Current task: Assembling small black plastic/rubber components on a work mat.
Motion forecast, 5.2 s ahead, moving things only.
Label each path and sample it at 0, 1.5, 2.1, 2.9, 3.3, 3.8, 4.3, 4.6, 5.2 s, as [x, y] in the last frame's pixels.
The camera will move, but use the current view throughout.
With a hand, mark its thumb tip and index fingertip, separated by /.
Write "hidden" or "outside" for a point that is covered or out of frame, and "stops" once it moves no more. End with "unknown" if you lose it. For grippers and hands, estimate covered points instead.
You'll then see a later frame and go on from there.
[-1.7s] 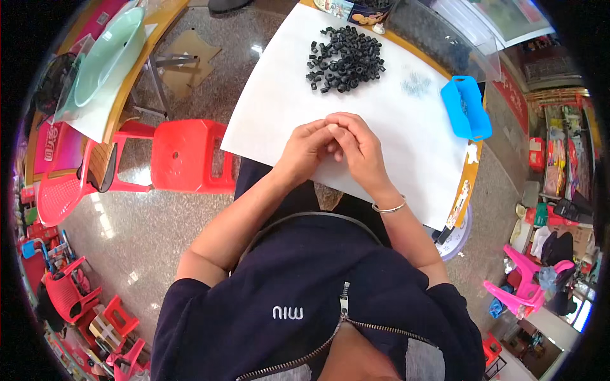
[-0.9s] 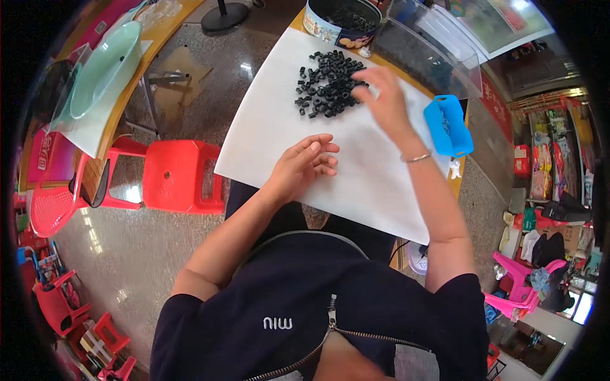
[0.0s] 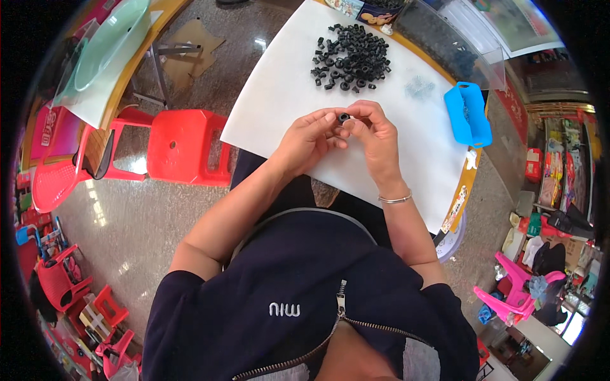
black ring-shaped housing: [344, 117] [340, 124] [346, 130] [346, 127] [344, 127] [343, 124] [344, 126] [344, 129] [346, 134]
small black insert: [356, 90] [356, 90] [356, 90] [356, 90] [363, 95] [356, 121] [352, 126] [352, 130] hidden
left hand: [330, 114]/[347, 113] [335, 123]/[343, 116] [340, 128]/[348, 121] [339, 127]/[348, 119] [337, 127]/[348, 119] [335, 124]/[344, 118] [336, 125]/[345, 120] [339, 128]/[347, 124] [342, 131]/[351, 129]
right hand: [348, 123]/[348, 115] [391, 116]/[391, 114] [358, 133]/[354, 127] [369, 97]/[369, 93] [362, 99]/[360, 90] [361, 125]/[357, 118] [358, 130]/[356, 122] [356, 132]/[356, 126] [357, 139]/[355, 131]

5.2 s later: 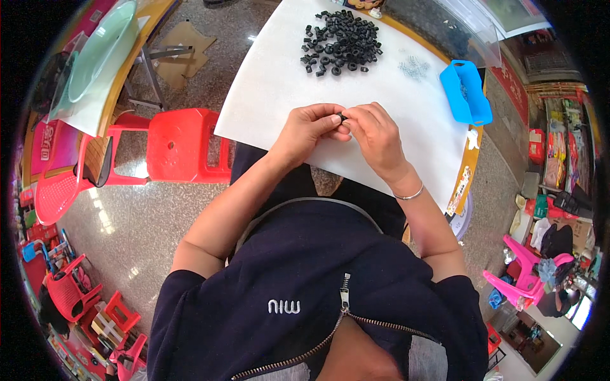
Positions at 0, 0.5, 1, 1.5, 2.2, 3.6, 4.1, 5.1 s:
right hand: [352, 122]/[349, 114] [349, 124]/[346, 117] [338, 115]/[334, 106] [345, 119]/[340, 106] [355, 115]/[352, 104] [353, 114]/[349, 106] [358, 115]/[356, 106] [356, 123]/[348, 111]

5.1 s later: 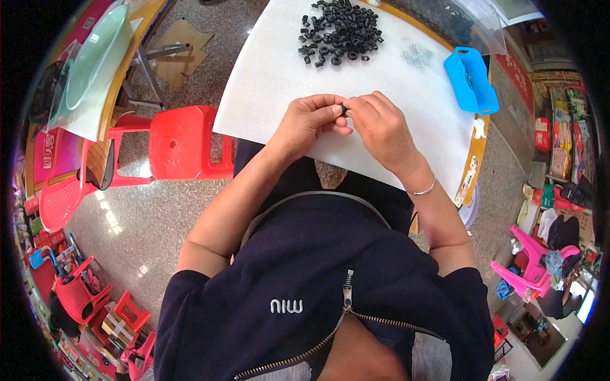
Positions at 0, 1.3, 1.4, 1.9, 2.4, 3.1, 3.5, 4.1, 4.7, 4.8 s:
black ring-shaped housing: [343, 110] hidden hidden hidden [350, 105] [365, 111] [375, 110] [377, 106] [373, 103] [371, 101]
small black insert: hidden hidden hidden hidden hidden [371, 107] [384, 108] [386, 103] [382, 103] hidden
left hand: [338, 106]/[347, 105] [334, 100]/[343, 110] [332, 101]/[343, 112] [349, 111]/[360, 112] [342, 88]/[360, 103] [358, 105]/[368, 104] [368, 107]/[375, 103] [366, 103]/[377, 99] [367, 104]/[373, 93] [367, 101]/[372, 94]
right hand: [358, 115]/[350, 103] [328, 98]/[323, 94] [328, 98]/[322, 95] [349, 86]/[334, 104] [363, 97]/[354, 86] [375, 114]/[370, 102] [390, 113]/[385, 99] [393, 107]/[386, 93] [395, 108]/[388, 94] [388, 110]/[387, 93]

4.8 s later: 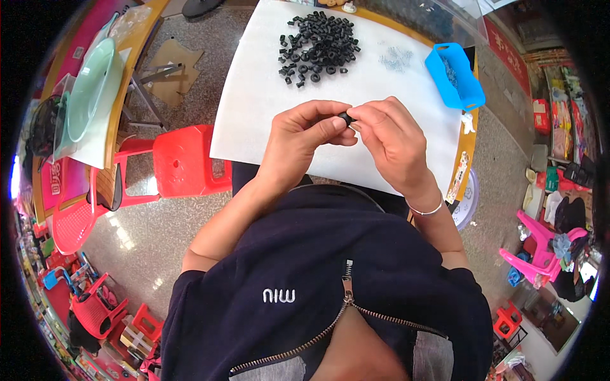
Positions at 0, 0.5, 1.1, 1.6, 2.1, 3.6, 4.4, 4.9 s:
black ring-shaped housing: [344, 119] hidden hidden hidden [335, 121] [339, 118] [331, 113] [331, 114]
left hand: [340, 120]/[346, 111] [343, 117]/[351, 114] [341, 113]/[352, 114] [326, 118]/[341, 121] [329, 119]/[337, 111] [330, 114]/[343, 114] [322, 109]/[334, 107] [323, 112]/[334, 106]
right hand: [361, 125]/[356, 111] [354, 131]/[346, 116] [342, 104]/[327, 103] [339, 128]/[330, 116] [350, 119]/[341, 112] [354, 122]/[352, 114] [348, 116]/[341, 105] [354, 111]/[346, 105]

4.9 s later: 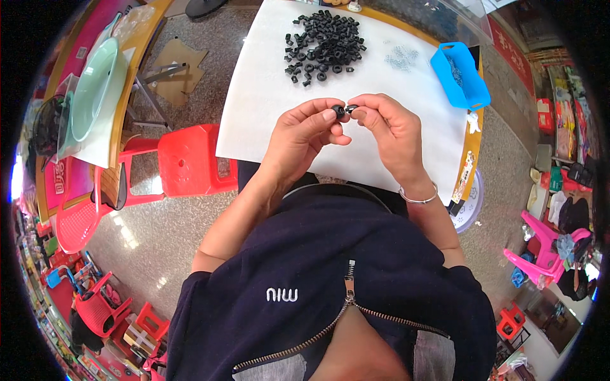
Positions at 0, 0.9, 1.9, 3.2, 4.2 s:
black ring-shaped housing: [338, 112] [334, 105] [356, 113] [356, 115] [350, 117]
small black insert: [352, 109] hidden [364, 114] [368, 114] [356, 119]
left hand: [331, 110]/[341, 105] [329, 107]/[337, 100] [352, 111]/[361, 108] [349, 111]/[360, 108] [347, 115]/[352, 111]
right hand: [361, 110]/[354, 104] [350, 114]/[351, 104] [372, 120]/[372, 108] [374, 119]/[371, 109] [363, 122]/[362, 116]

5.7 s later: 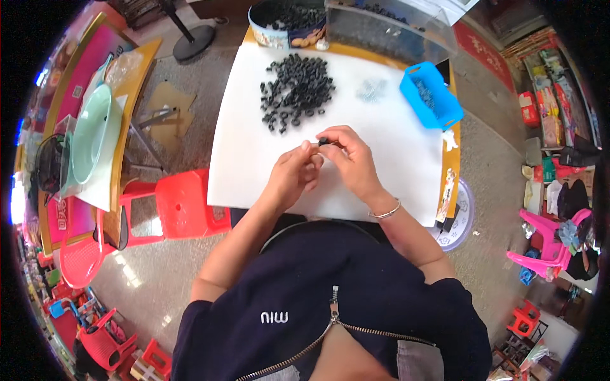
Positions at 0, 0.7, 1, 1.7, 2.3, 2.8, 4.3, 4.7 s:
black ring-shaped housing: [309, 112] [309, 112] [309, 112] [308, 147] [307, 147] [308, 145] stops
small black insert: [321, 111] [321, 111] [321, 111] [321, 111] [321, 111] [321, 111] [323, 129] [323, 134]
left hand: [306, 142]/[323, 151] [301, 140]/[317, 141] [302, 139]/[317, 139] [301, 144]/[311, 138] [299, 145]/[309, 139] [301, 143]/[310, 136] stops
right hand: [329, 144]/[323, 136] [325, 102]/[323, 90] [318, 106]/[317, 96] [333, 139]/[330, 126] [373, 101]/[373, 99] [361, 110]/[356, 104] [329, 128]/[323, 122] [330, 132]/[324, 127]

